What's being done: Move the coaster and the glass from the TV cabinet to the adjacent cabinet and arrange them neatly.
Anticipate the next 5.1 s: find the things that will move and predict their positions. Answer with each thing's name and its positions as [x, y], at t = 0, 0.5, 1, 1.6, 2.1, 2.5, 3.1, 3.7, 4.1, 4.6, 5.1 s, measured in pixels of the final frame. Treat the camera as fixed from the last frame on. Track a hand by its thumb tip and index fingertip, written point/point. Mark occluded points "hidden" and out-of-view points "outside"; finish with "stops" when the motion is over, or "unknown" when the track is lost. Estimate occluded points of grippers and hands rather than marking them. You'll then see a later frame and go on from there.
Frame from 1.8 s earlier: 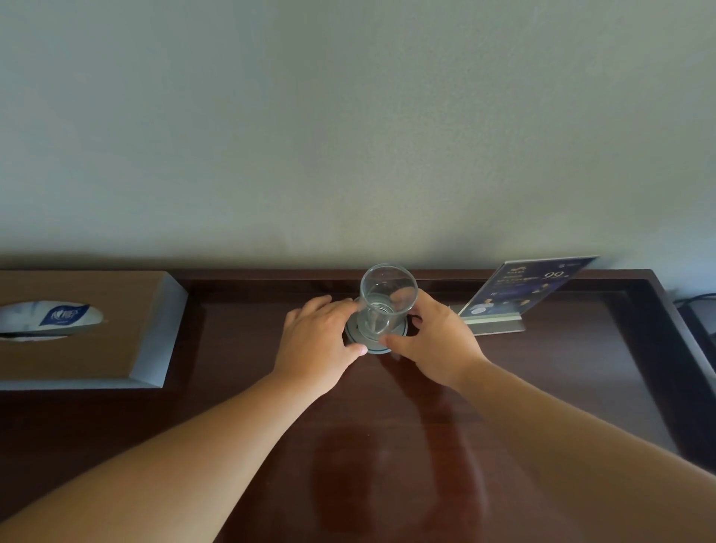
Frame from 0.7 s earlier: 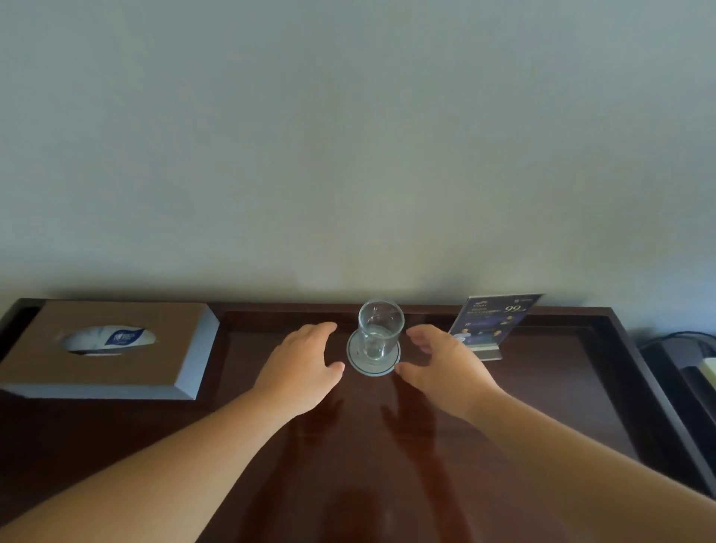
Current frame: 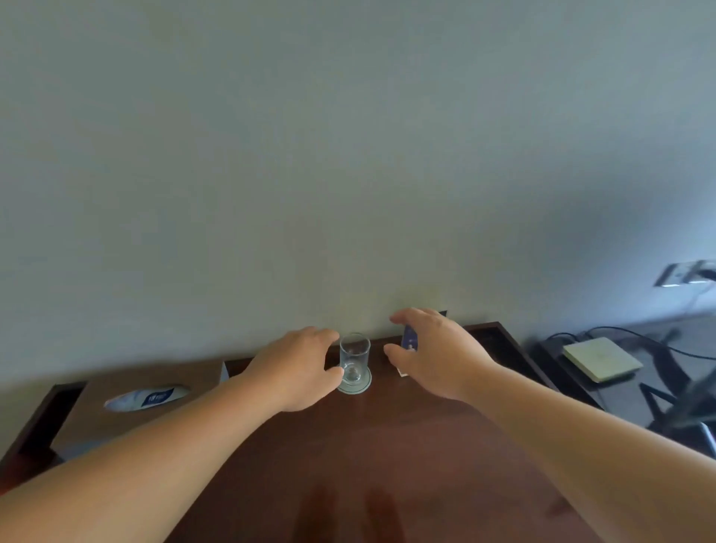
left hand: [342, 361]/[339, 327] [461, 488]/[464, 425] unknown
right hand: [384, 342]/[389, 312] [523, 499]/[540, 427] unknown

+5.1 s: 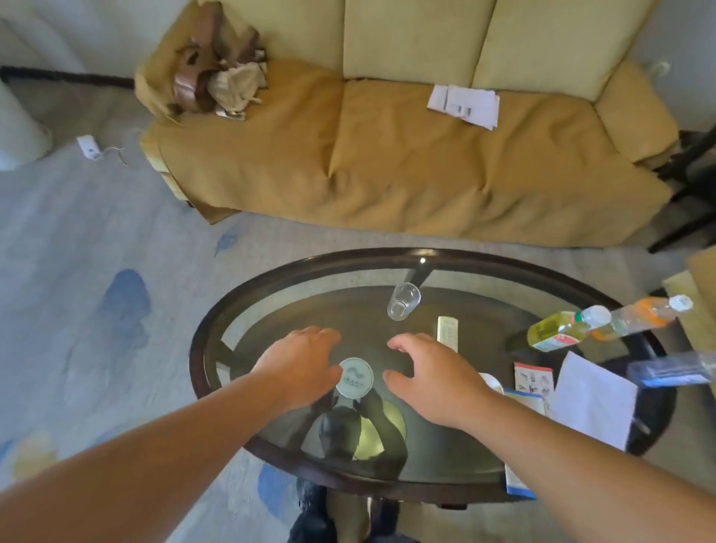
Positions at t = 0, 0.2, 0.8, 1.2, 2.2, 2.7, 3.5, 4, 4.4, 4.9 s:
round white coaster with green logo: [355, 378] [355, 378] [355, 378] [354, 376] [350, 364] [355, 329] [359, 325] [359, 324] [366, 310] [384, 269]
clear drinking glass: [403, 301] [403, 301] [403, 301] [403, 301] [403, 301] [403, 301] [404, 300] [404, 299] [415, 285] [449, 252]
left hand: [341, 359]/[340, 328] [343, 369]/[343, 346] [344, 381]/[344, 357] [345, 381]/[343, 356] [340, 361]/[341, 358] [344, 323]/[347, 321] [349, 321]/[353, 318] [350, 320]/[354, 318] [356, 304]/[361, 300] [368, 258]/[377, 257]
right hand: [383, 367]/[385, 337] [384, 359]/[390, 337] [365, 378]/[368, 365] [366, 377]/[366, 362] [382, 368]/[378, 354] [406, 329]/[415, 315] [390, 310]/[410, 284] [389, 309]/[403, 289] [398, 298]/[412, 277] [427, 272]/[446, 236]

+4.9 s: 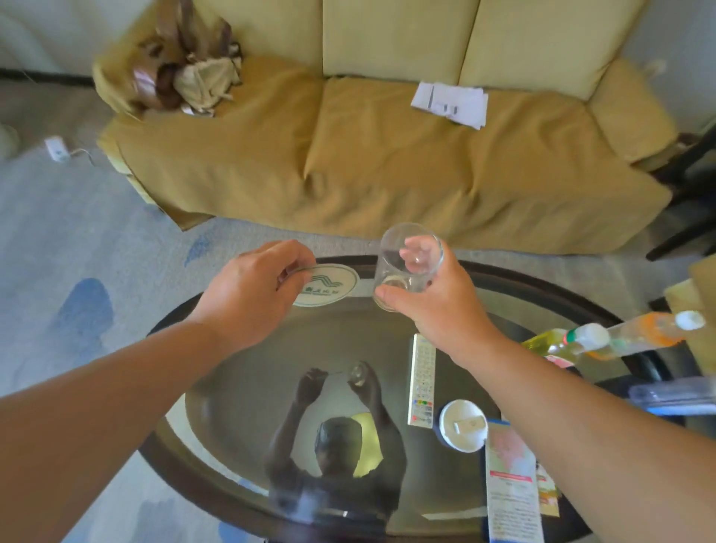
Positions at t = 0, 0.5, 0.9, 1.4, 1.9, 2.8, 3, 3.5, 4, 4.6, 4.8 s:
round white coaster with green logo: [323, 284] [308, 216] hidden hidden hidden hidden hidden hidden hidden hidden hidden
clear drinking glass: [406, 264] [538, 190] hidden hidden hidden hidden hidden hidden hidden hidden hidden
left hand: [304, 271]/[312, 270] [269, 177]/[280, 173] unknown
right hand: [377, 289]/[401, 245] [437, 239]/[521, 116] unknown

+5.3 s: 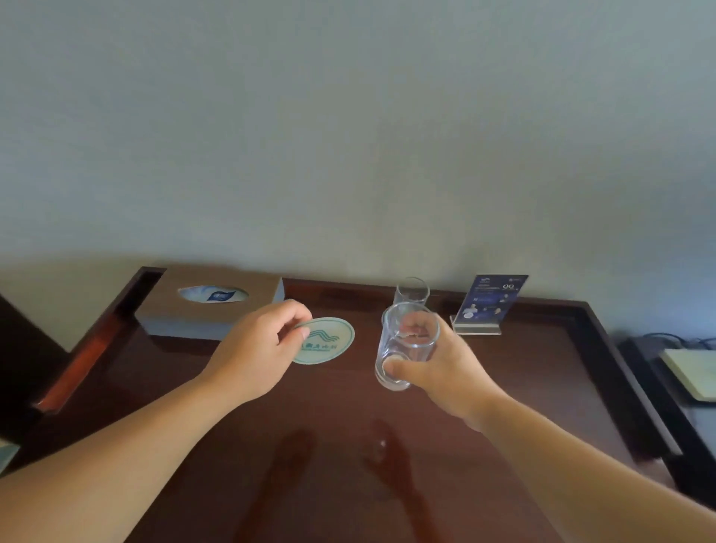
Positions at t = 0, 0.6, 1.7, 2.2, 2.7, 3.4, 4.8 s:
round white coaster with green logo: [321, 340] [326, 357] [320, 365] [332, 345] [348, 310] [348, 329] [339, 336]
clear drinking glass: [406, 345] [379, 378] [361, 395] stops
left hand: [303, 327]/[306, 330] [314, 346]/[317, 347] [307, 357]/[309, 356] [321, 339]/[326, 339] [332, 311]/[334, 307] [338, 340]/[347, 310] [331, 352]/[337, 314]
right hand: [387, 370]/[398, 323] [361, 403]/[373, 364] [354, 430]/[357, 367] [357, 338]/[355, 328] [359, 321]/[358, 315] [359, 345]/[359, 330] [354, 345]/[356, 327]

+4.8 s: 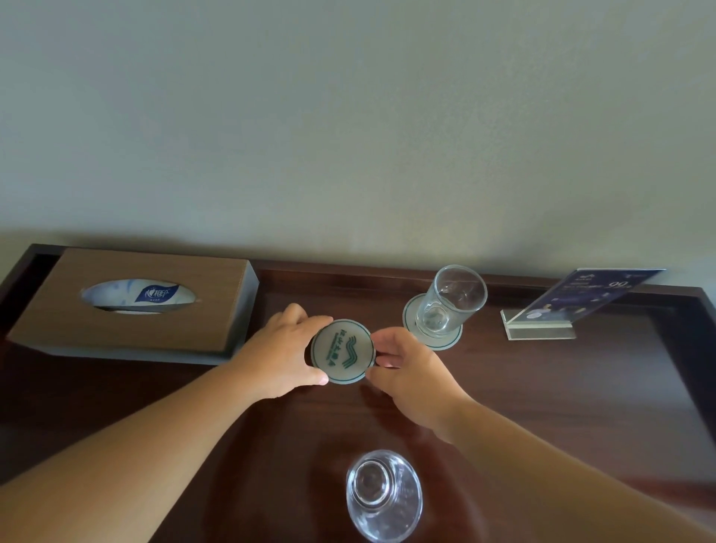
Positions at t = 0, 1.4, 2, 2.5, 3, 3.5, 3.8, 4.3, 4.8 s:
round white coaster with green logo: [342, 352] [338, 349] [351, 322] [352, 316] [352, 316] [353, 316] [358, 320] stops
left hand: [331, 374]/[338, 313] [327, 376]/[329, 324] [322, 333]/[323, 313] [337, 336]/[321, 311] [339, 335]/[324, 299] [341, 334]/[324, 299] [330, 346]/[321, 307] [321, 456]/[339, 416] outside/[361, 466]
right hand: [365, 369]/[366, 339] [369, 352]/[371, 319] [366, 351]/[371, 318] [369, 341]/[374, 311] [369, 341]/[371, 311] [369, 342]/[375, 310] [387, 362]/[389, 325] [427, 460]/[414, 413] outside/[436, 497]

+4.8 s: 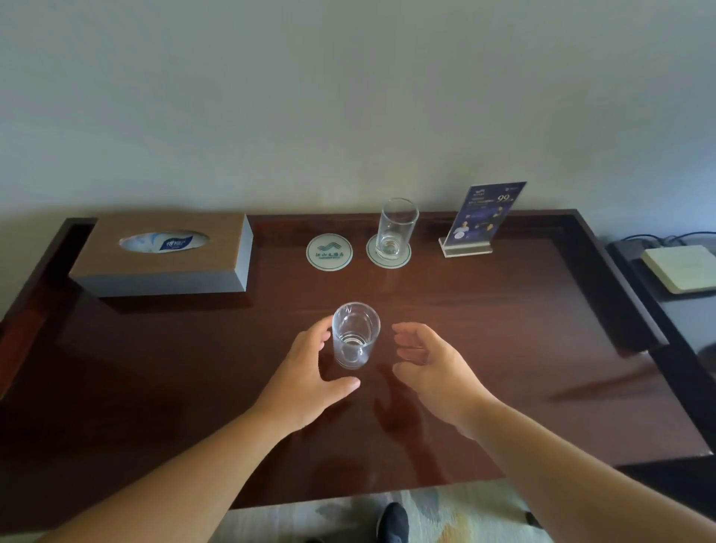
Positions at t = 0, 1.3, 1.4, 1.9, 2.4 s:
clear drinking glass: [355, 335] [331, 260] [330, 248] [332, 224] [330, 226]
left hand: [358, 381]/[341, 316] [353, 276]/[325, 238] [350, 264]/[324, 227] [347, 237]/[326, 207] [346, 238]/[323, 210]
right hand: [396, 366]/[391, 327] [408, 298]/[403, 271] [402, 292]/[397, 266] [388, 281]/[385, 258] [386, 274]/[381, 250]

